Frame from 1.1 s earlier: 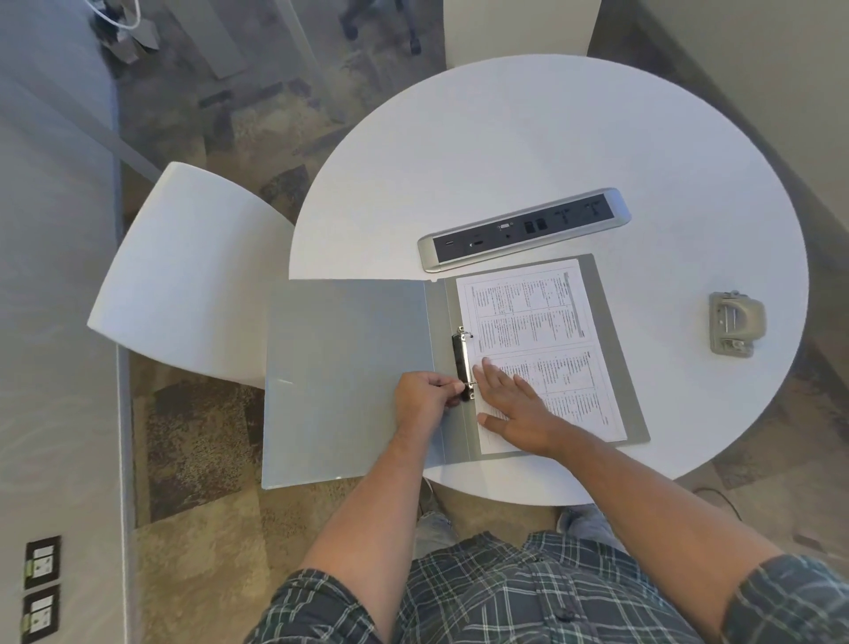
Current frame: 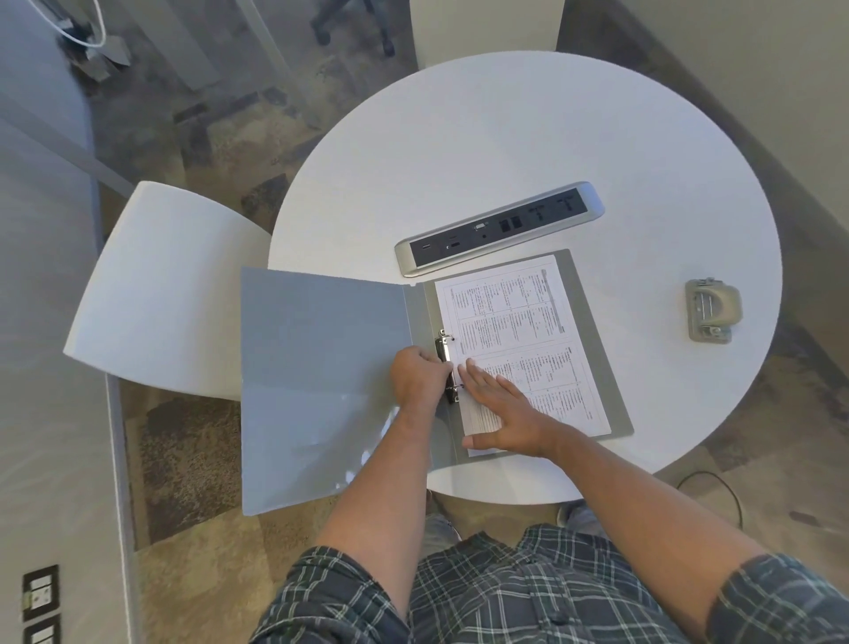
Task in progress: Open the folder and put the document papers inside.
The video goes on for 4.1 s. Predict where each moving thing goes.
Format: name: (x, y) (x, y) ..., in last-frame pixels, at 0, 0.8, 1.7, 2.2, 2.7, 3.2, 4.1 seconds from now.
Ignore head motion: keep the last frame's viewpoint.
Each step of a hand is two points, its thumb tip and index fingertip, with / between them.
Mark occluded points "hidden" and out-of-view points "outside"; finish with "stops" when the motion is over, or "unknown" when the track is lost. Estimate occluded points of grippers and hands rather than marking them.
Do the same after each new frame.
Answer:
grey ring binder folder: (435, 343) (434, 370) (429, 358) (429, 370) (445, 381) (533, 353) (532, 364)
left hand: (449, 371)/(441, 368) (457, 356)/(453, 368) (456, 371)/(449, 392) (343, 305)/(274, 268) (324, 241)/(340, 247) (500, 383)/(495, 318) (497, 392)/(478, 333)
right hand: (460, 438)/(459, 367) (463, 414)/(464, 361) (476, 396)/(460, 367) (470, 387)/(458, 353) (481, 387)/(471, 351) (630, 284)/(590, 300) (573, 361)/(579, 329)

